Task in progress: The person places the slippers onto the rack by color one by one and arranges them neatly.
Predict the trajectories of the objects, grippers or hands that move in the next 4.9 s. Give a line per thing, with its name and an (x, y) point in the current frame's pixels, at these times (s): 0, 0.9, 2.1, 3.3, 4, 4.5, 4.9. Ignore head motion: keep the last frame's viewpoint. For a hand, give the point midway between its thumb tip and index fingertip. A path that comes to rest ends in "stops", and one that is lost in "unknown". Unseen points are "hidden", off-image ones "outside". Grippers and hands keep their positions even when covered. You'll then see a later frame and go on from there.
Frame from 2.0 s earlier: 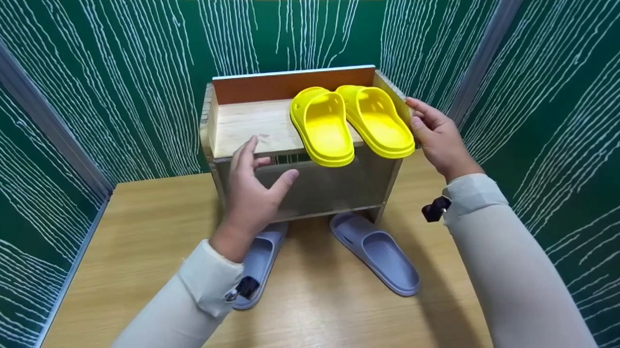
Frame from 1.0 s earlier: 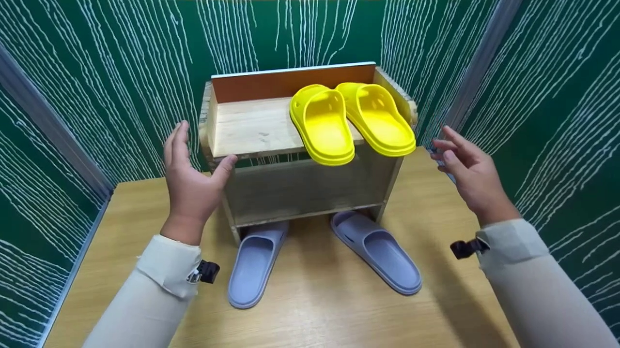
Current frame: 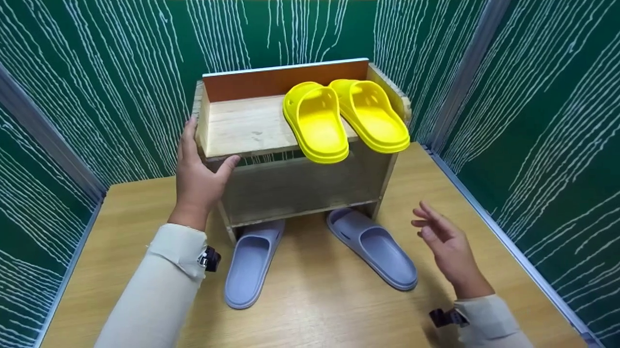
gray-purple slipper: (372, 246) (372, 246) (371, 248) (377, 245) (375, 253) (371, 248) (368, 231)
right hand: (434, 212) (413, 243) (408, 261) (415, 258) (418, 258) (419, 255) (415, 245)

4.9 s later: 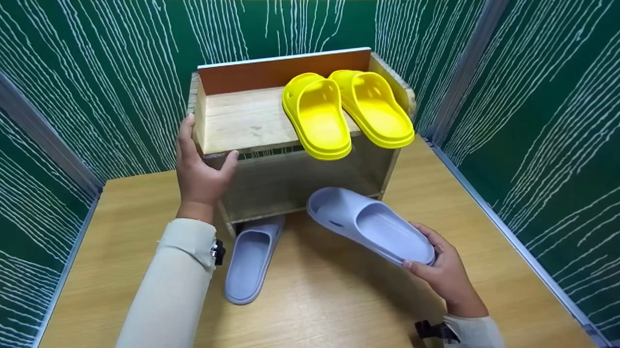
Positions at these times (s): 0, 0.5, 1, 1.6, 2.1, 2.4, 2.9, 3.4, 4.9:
gray-purple slipper: (371, 225) (374, 207) (373, 204) (365, 199) (361, 190) (361, 190) (361, 191) (359, 187) (351, 172)
right hand: (417, 238) (414, 227) (406, 226) (395, 220) (389, 211) (389, 211) (392, 222) (389, 216) (380, 200)

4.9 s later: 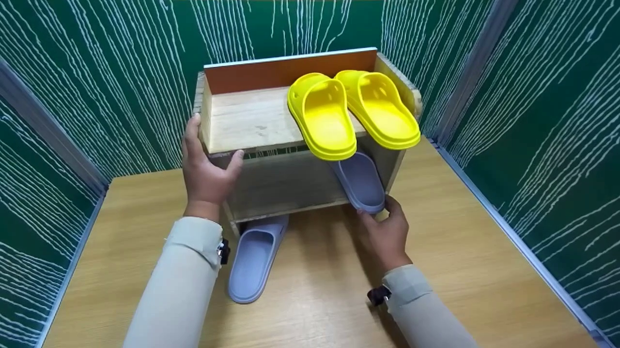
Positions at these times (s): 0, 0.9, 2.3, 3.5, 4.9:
left hand: (234, 131) (234, 131) (228, 139) (244, 231) (259, 273)
right hand: (384, 201) (403, 201) (454, 126) (424, 92) (426, 91)

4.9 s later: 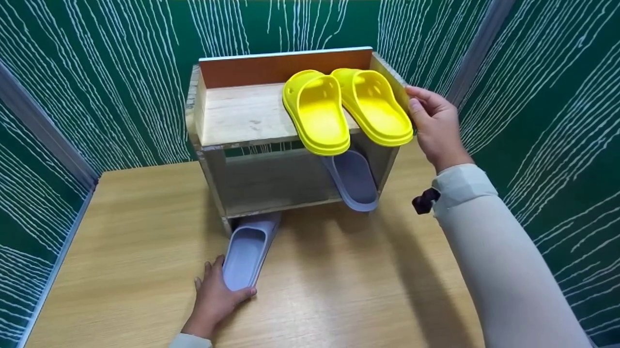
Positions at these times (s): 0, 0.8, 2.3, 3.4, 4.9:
gray-purple slipper: (250, 252) (250, 250) (275, 253) (286, 225) (304, 204)
left hand: (251, 270) (249, 266) (262, 269) (280, 247) (313, 227)

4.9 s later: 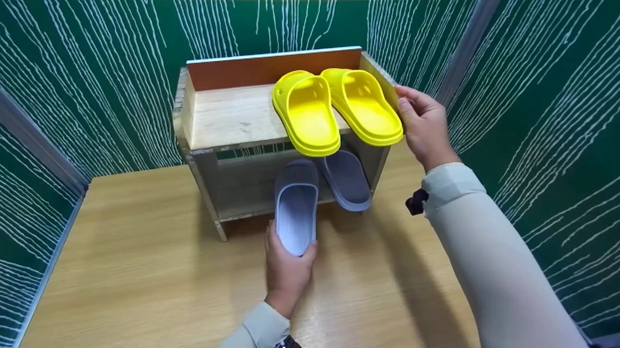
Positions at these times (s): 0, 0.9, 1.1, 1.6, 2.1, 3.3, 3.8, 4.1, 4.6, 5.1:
gray-purple slipper: (296, 206) (306, 203) (308, 202) (309, 199) (307, 194) (303, 184) (304, 185) (304, 185) (303, 182) (300, 179)
left hand: (307, 228) (321, 226) (323, 225) (325, 224) (323, 220) (320, 208) (320, 219) (322, 220) (320, 216) (319, 212)

